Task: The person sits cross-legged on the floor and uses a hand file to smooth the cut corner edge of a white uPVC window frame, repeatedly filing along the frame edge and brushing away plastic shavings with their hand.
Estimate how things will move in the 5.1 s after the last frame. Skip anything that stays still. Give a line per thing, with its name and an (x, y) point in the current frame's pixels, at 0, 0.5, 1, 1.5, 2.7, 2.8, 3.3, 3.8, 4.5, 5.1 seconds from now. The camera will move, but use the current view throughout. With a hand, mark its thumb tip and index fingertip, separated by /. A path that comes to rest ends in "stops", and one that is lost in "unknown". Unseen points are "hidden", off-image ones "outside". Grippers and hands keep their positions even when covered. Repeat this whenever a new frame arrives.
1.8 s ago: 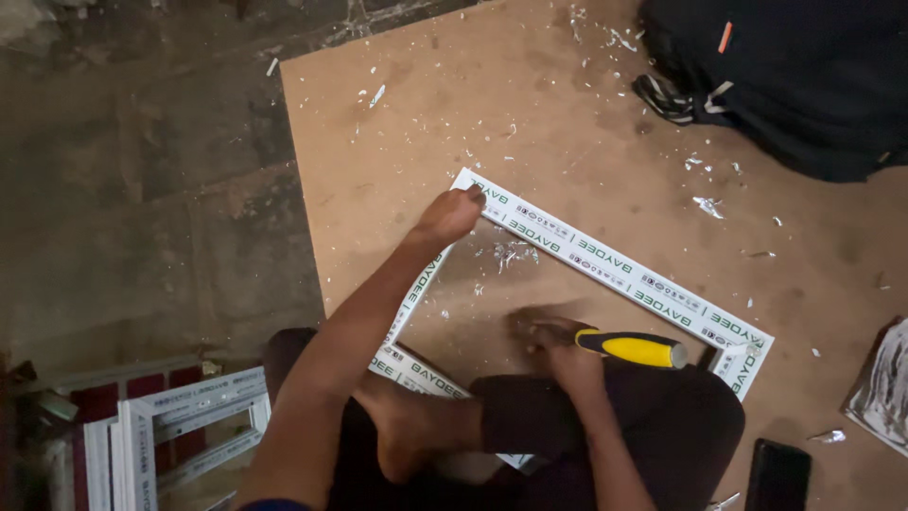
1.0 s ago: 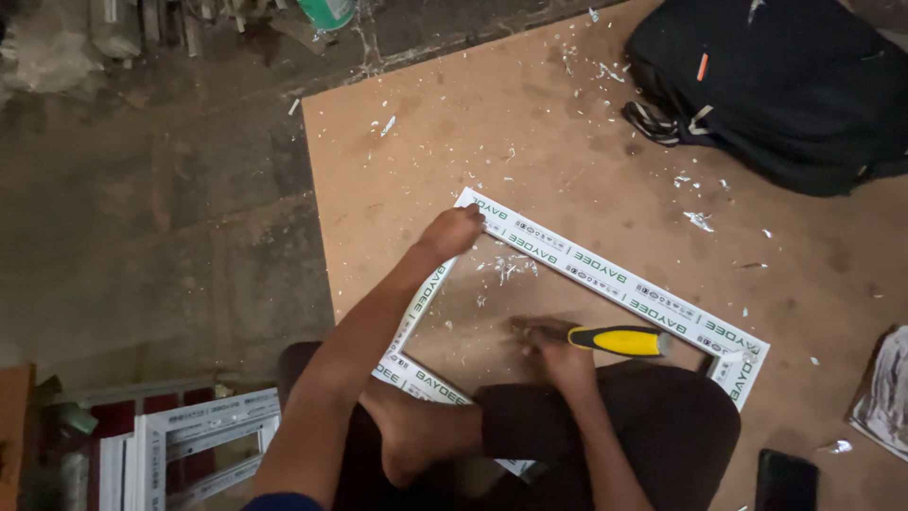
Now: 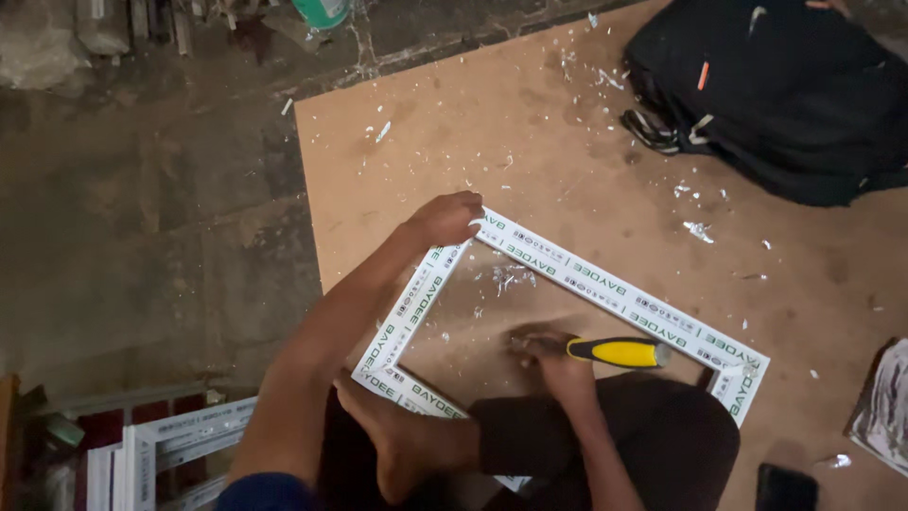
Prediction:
left hand: (474, 223)/(475, 217) (477, 221)/(477, 217) (463, 210)/(465, 195) (476, 225)/(470, 224) (469, 226)/(473, 222) (469, 226)/(473, 221) (473, 221)/(474, 220) (462, 200)/(467, 202) (459, 194)/(460, 197) (472, 201)/(467, 190)

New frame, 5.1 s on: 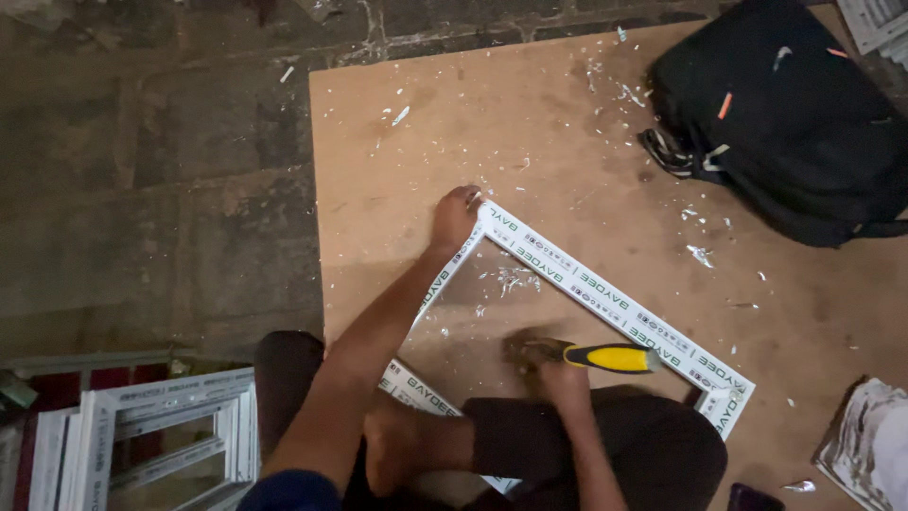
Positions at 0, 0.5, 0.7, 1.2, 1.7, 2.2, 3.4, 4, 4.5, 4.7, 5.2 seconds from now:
white uPVC window frame: (613, 302) (604, 297) stops
yellow and black handled file: (582, 355) (547, 328) (537, 327) (515, 335) (527, 300) (518, 293) (509, 283) (515, 283) (526, 286) stops
left hand: (484, 199)/(479, 187) (474, 210)/(469, 194) (481, 222)/(477, 200) (482, 217)/(474, 201) (472, 207)/(473, 202) (474, 208)/(475, 203) (471, 210)/(475, 203) (471, 220)/(475, 203) stops
right hand: (526, 350)/(526, 346) (521, 283)/(513, 278) (518, 286)/(500, 282) (517, 356)/(532, 332) (530, 317)/(541, 293) (522, 311)/(530, 287) (511, 299)/(519, 279) (517, 301)/(527, 280) (527, 302)/(536, 280) stops

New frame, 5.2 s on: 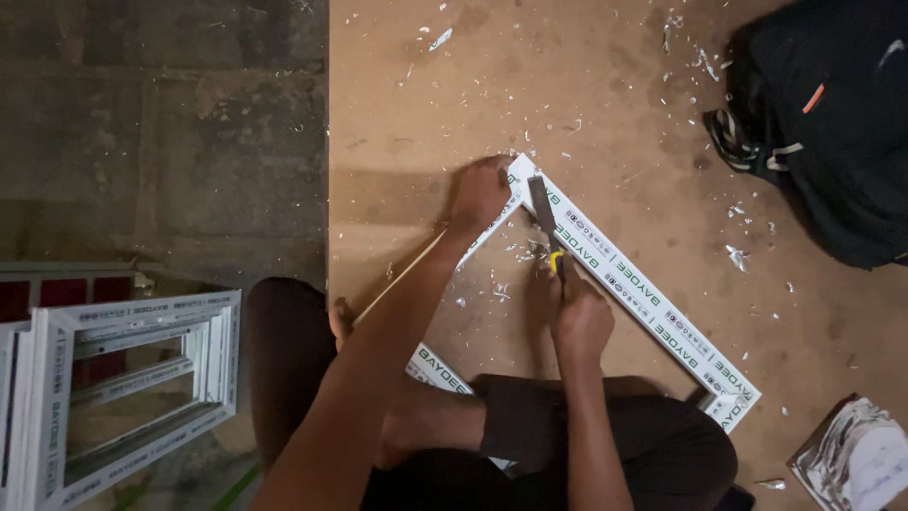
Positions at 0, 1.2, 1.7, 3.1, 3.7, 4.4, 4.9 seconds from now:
yellow and black handled file: (555, 257) (553, 250) (551, 248) (577, 300) (544, 313) (631, 211) (608, 131)
left hand: (503, 182)/(512, 161) (506, 178)/(513, 159) (508, 175)/(512, 158) (517, 257)/(520, 221) (508, 236)/(514, 234) (537, 268)/(532, 263) (543, 285)/(535, 280)
right hand: (556, 279)/(568, 256) (554, 271)/(567, 248) (553, 267)/(565, 244) (577, 323)/(584, 308) (555, 348)/(569, 324) (558, 199)/(556, 199) (539, 156)/(538, 157)

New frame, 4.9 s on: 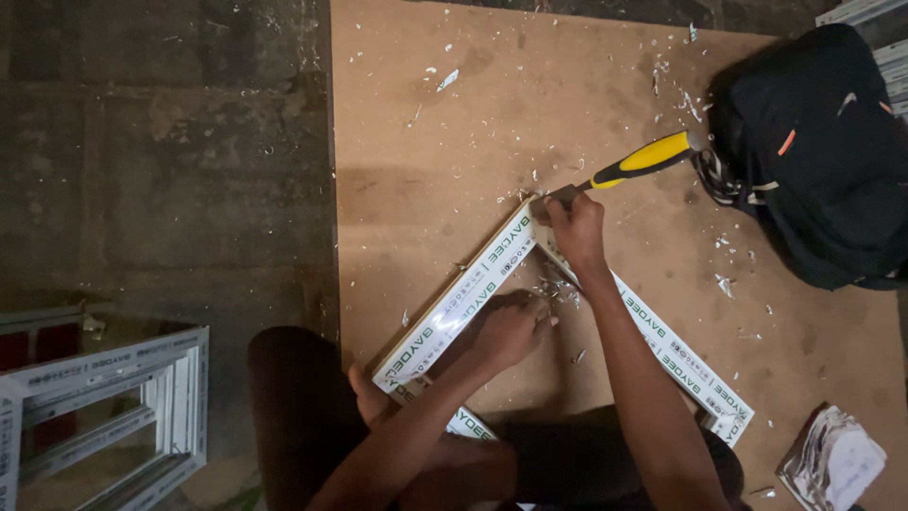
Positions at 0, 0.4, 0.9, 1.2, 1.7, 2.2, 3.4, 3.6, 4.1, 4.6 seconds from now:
yellow and black handled file: (613, 173) (603, 179) (607, 253) (656, 381) (643, 361) (634, 347) stops
left hand: (553, 320)/(543, 314) (548, 317)/(539, 308) (521, 274)/(519, 261) (522, 238)/(522, 221) (519, 230)/(512, 221) (529, 217)/(520, 217) (520, 222)/(511, 216) (518, 222)/(511, 213) (525, 192)/(521, 181) (520, 209)/(512, 204)
right hand: (547, 195)/(544, 195) (543, 196)/(541, 205) (557, 279)/(562, 275) (590, 368)/(589, 362) (575, 359)/(572, 354) (569, 345)/(566, 349) (566, 343)/(568, 348) (567, 344)/(569, 351) (571, 344)/(566, 343) (567, 344)/(560, 344)

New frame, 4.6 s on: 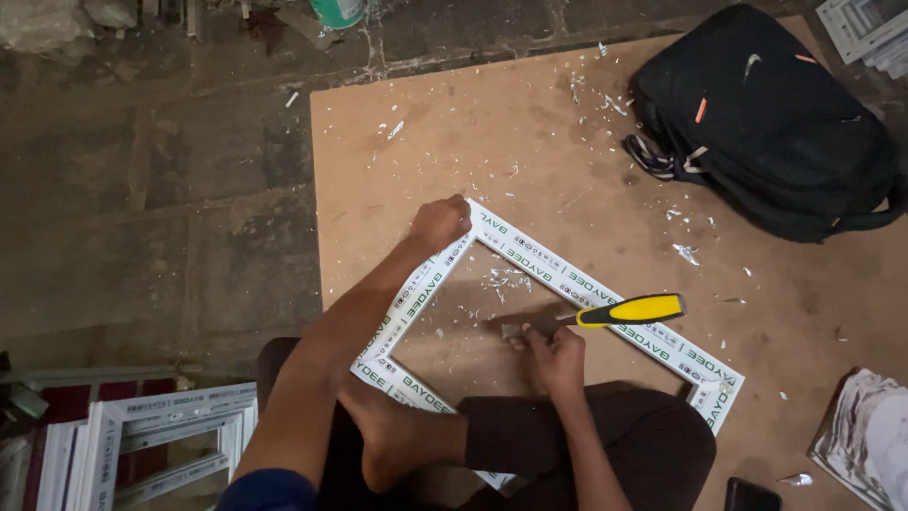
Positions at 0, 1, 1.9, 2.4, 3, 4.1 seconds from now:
white uPVC window frame: (597, 295) (597, 296) (597, 296) (598, 297) (589, 294) (566, 282)
yellow and black handled file: (593, 317) (593, 318) (592, 316) (590, 321) (526, 337) (523, 329)
left hand: (469, 217)/(465, 216) (469, 205)/(464, 206) (461, 201)/(459, 204) (461, 200)/(460, 200) (491, 285)/(493, 288) (484, 269)/(459, 244)
right hand: (526, 327)/(525, 331) (528, 329)/(531, 330) (528, 328)/(529, 327) (525, 329)/(531, 340) (495, 341)/(502, 346) (525, 346)/(536, 328)

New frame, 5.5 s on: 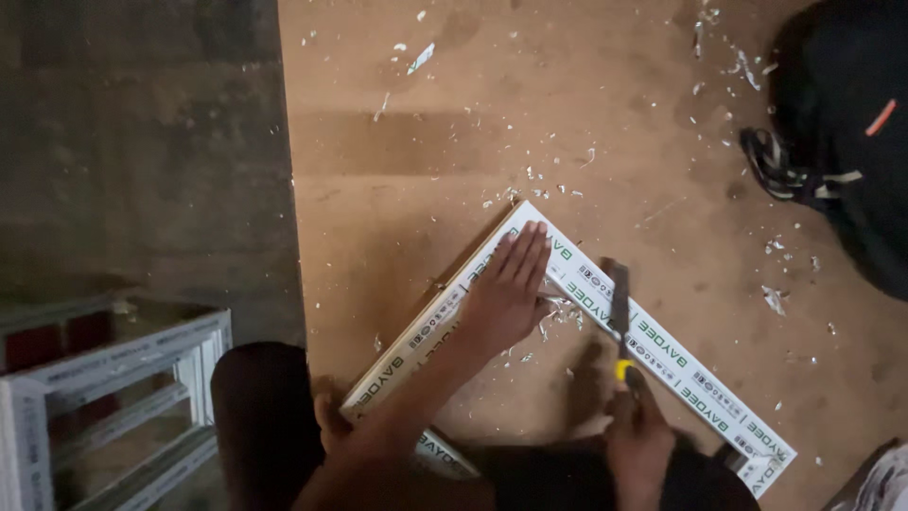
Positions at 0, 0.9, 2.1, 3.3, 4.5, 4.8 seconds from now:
white uPVC window frame: (653, 338) (659, 354) (649, 405) (666, 370) (470, 152) (487, 143)
yellow and black handled file: (624, 363) (660, 422) (626, 393) (579, 435) outside outside
left hand: (546, 298)/(539, 236) (478, 395)/(483, 377) (367, 373)/(350, 359) (421, 342)/(396, 310) (342, 253)/(298, 250) (386, 262)/(333, 258)
right hand: (623, 392)/(632, 371) (645, 442)/(629, 439) (614, 416)/(617, 402) (575, 468)/(593, 446) outside outside

